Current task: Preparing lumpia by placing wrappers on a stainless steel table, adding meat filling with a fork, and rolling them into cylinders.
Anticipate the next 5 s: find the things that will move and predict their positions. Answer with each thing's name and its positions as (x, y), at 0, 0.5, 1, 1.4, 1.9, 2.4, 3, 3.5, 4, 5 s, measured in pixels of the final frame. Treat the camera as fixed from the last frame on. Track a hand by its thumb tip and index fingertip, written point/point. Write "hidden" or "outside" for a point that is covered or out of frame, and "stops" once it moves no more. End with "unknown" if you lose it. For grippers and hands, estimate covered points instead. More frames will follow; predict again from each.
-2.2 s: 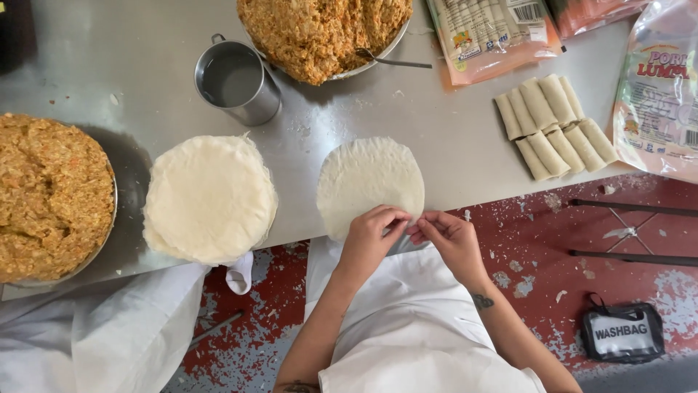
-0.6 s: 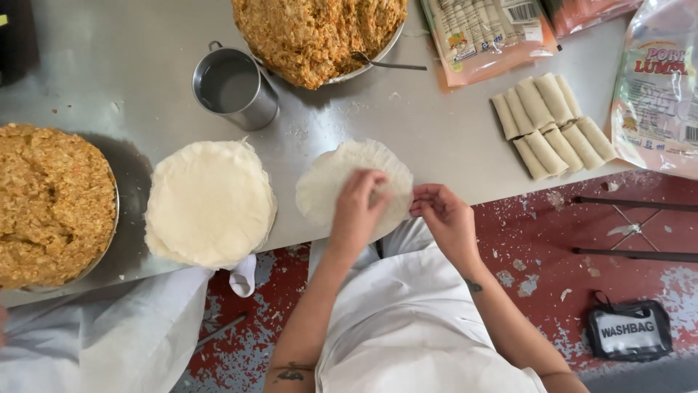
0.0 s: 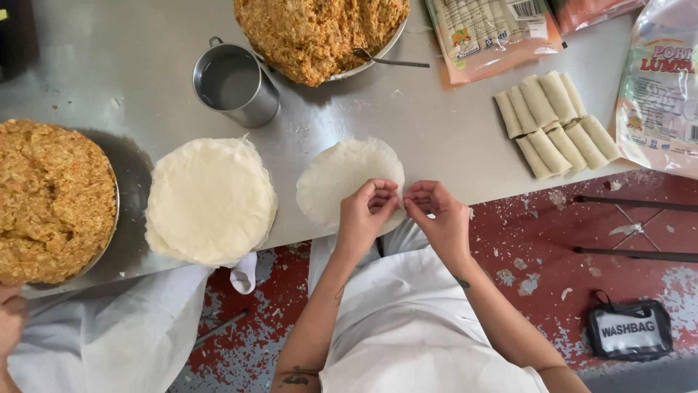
lumpia wrapper made into a roll: (350, 183) (348, 183) (353, 188) (355, 189) (358, 190) (365, 191) (374, 196) (382, 202) (431, 181) (302, 231)
thin round lumpia wrapper: (349, 183) (346, 183) (350, 188) (350, 189) (354, 190) (356, 190) (360, 192) (366, 196) (306, 209) (203, 199)
left hand: (395, 199)/(394, 188) (397, 202)/(392, 187) (377, 202)/(376, 198) (386, 206)/(381, 201) (383, 207)/(383, 198) (373, 208)/(372, 194) (378, 182)/(370, 171) (374, 174)/(372, 169) (254, 203)/(255, 204) (260, 246)/(237, 224)
right hand: (405, 203)/(413, 189) (407, 200)/(412, 191) (410, 207)/(403, 209) (413, 201)/(414, 189) (401, 201)/(403, 187) (398, 197)/(403, 187) (397, 182)/(397, 171) (395, 171)/(404, 167) (467, 158)/(473, 164) (342, 223)/(347, 220)

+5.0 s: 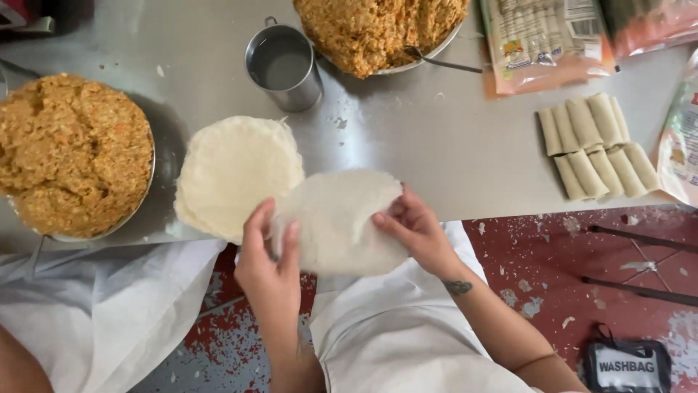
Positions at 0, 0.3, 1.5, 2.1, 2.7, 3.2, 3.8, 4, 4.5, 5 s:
lumpia wrapper made into a roll: (340, 222) (417, 240) (409, 193) (402, 191) (404, 188) stops
metal fork: (440, 62) (440, 62) (440, 62) (440, 62) (440, 62) (429, 58) (455, 36) (445, 36) (426, 213) (433, 209)
left hand: (298, 230)/(277, 206) (389, 234)/(372, 228) (435, 223)/(415, 178) (412, 220)/(389, 179) (415, 224)/(370, 176) (421, 204)/(377, 156) (417, 206)/(387, 163) (416, 207)/(385, 163) (387, 230)/(380, 183) (380, 222)/(389, 184)
right hand: (375, 220)/(379, 218) (422, 227)/(416, 210) (313, 125)/(301, 105) (359, 131)/(352, 104) (397, 179)/(376, 150) (451, 75)/(436, 62) (476, 38)/(445, 33) (473, 30)/(450, 34) (440, 211)/(435, 208) (445, 210)/(444, 204)

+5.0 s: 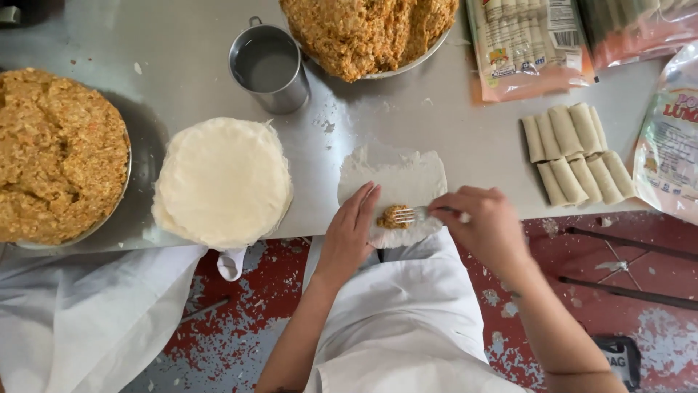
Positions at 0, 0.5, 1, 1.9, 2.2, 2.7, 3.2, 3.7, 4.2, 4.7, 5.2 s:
lumpia wrapper made into a roll: (394, 196) (394, 196) (394, 196) (395, 192) (395, 186) (394, 191) (395, 183) (392, 178) (392, 168) (396, 165) (391, 150)
metal fork: (423, 213) (424, 212) (435, 185) (431, 71) stops
left hand: (369, 226)/(379, 188) (373, 224)/(381, 189) (380, 224)/(390, 200) (392, 227)/(394, 201) (373, 197)/(379, 194) (373, 196)/(362, 175) (389, 209)/(381, 196) (397, 209)/(392, 186) (390, 191)/(392, 174) (388, 169)/(389, 156) (387, 156)/(388, 145)
right hand: (435, 214)/(433, 208) (430, 216)/(428, 211) (451, 188)/(452, 194) (416, 219)/(406, 198) (429, 192)/(422, 187) (417, 193)/(423, 188) (411, 201)/(435, 186) (400, 206)/(396, 194) (404, 188)/(402, 173) (403, 164)/(398, 145) (395, 154)/(393, 142)

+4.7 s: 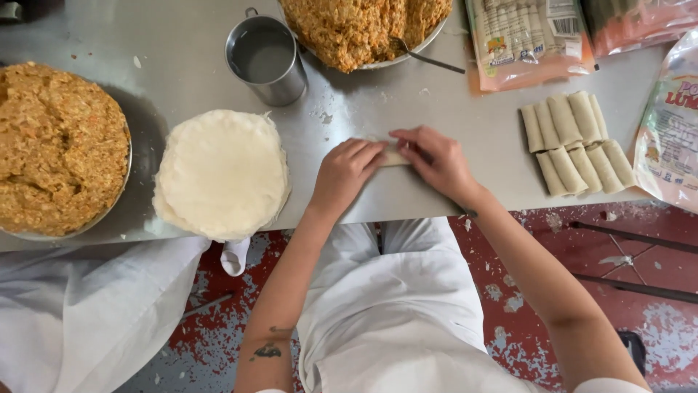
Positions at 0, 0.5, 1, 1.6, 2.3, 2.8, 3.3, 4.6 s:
lumpia wrapper made into a roll: (392, 156) (386, 141) (400, 186) (393, 188) (349, 243) (341, 255) (288, 250) (325, 205)
filled pork lumpia bag: (528, 33) (528, 33) (528, 33) (528, 33) (529, 5) outside (603, 111) (375, 162)
left hand: (385, 161)/(385, 148) (383, 148)/(384, 137) (390, 196)/(388, 178) (399, 173)/(403, 148) (339, 232)/(356, 226) (326, 235)/(351, 240) (286, 241)/(305, 246) (328, 195)/(329, 179)
right hand: (399, 156)/(394, 137) (391, 146)/(389, 134) (399, 201)/(402, 173) (406, 189)/(410, 172) (497, 74)/(491, 76) (541, 11)/(514, 44) outside (418, 230)/(412, 249)

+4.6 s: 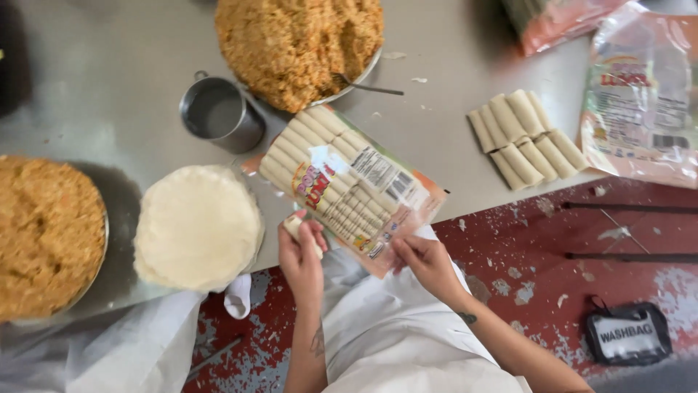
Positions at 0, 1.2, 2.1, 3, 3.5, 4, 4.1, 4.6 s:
lumpia wrapper made into a roll: (302, 235) (375, 194) (371, 192) (368, 195) (375, 197) (362, 205) (360, 201) (367, 195)
rolled lumpia: hidden (391, 191) (392, 189) (385, 192) (391, 192) (374, 200) (373, 197) (381, 190)
rolled lumpia: hidden hidden (490, 129) (401, 188) (408, 191) (389, 200) (388, 197) (395, 187)
rolled lumpia: hidden hidden hidden (547, 103) (426, 179) (405, 196) (402, 193) (410, 185)
rolled lumpia: hidden hidden hidden hidden hidden (518, 109) (512, 117) (424, 175)
left hand: (304, 224)/(303, 209) (397, 187)/(393, 171) (392, 183)/(382, 164) (394, 183)/(385, 171) (411, 185)/(395, 169) (394, 189)/(380, 173) (390, 188)/(372, 172) (411, 187)/(376, 165)
right hand: (397, 243)/(395, 262) (407, 216)/(397, 160) (484, 126)/(487, 128) (546, 94)/(543, 93) (424, 181)/(418, 142) (497, 114)/(496, 108) (506, 119)/(509, 104) (428, 177)/(414, 143)

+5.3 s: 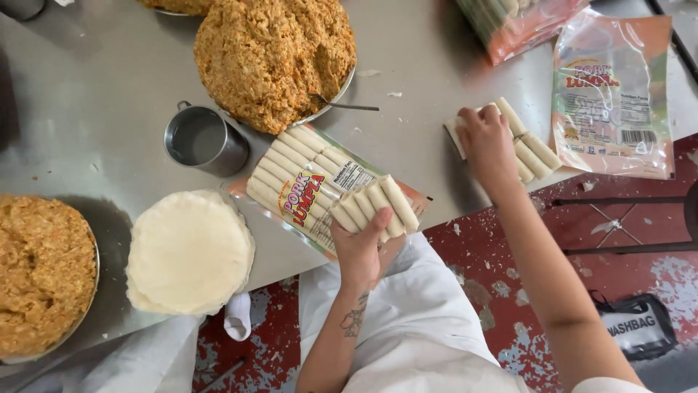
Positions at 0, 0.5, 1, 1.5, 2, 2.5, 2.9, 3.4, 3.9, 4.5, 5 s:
lumpia wrapper made into a roll: (344, 218) (346, 213) (348, 213) (343, 219) (320, 217) (311, 224) (311, 228) (323, 225) (330, 223) (337, 229) (346, 231)
rolled lumpia: (357, 213) (358, 208) (361, 207) (354, 215) (328, 213) (321, 219) (320, 225) (332, 220) (340, 218) (347, 223) (355, 223)
rolled lumpia: (370, 211) (370, 204) (374, 205) (365, 214) (338, 211) (331, 217) (329, 222) (341, 217) (350, 212) (359, 218) (366, 218)
rolled lumpia: (385, 209) (385, 204) (388, 203) (377, 213) (349, 209) (344, 214) (344, 219) (358, 214) (367, 206) (372, 213) (379, 214)
rolled lumpia: (399, 203) (398, 200) (401, 200) (389, 210) (363, 206) (360, 209) (363, 215) (376, 209) (384, 202) (387, 209) (394, 210)
rolled lumpia: (467, 127) (410, 193) (412, 190) hidden hidden hidden hidden hidden hidden hidden hidden
rolled lumpia: hidden (457, 139) (457, 139) (457, 139) (459, 135) (413, 176) (442, 137) stops
rolled lumpia: hidden hidden hidden hidden hidden (497, 125) (488, 124) (453, 152) (393, 191) (397, 197) (406, 199)
left hand: (386, 210)/(362, 189) (387, 206)/(365, 184) (394, 204)/(370, 182) (370, 220)/(358, 197) (340, 215)/(326, 189) (339, 222)/(319, 196) (345, 225)/(314, 195) (360, 220)/(329, 189) (370, 212)/(340, 188) (393, 214)/(358, 186) (399, 213)/(368, 187)
right hand: (462, 130)/(462, 115) (418, 184)/(398, 162) (405, 195)/(393, 157) (411, 216)/(384, 162) (458, 132)/(471, 96) (402, 163)/(393, 177) (465, 120)/(463, 107) (460, 136)/(449, 122) (389, 193)/(384, 155) (396, 199)/(386, 162) (402, 199)/(399, 159)

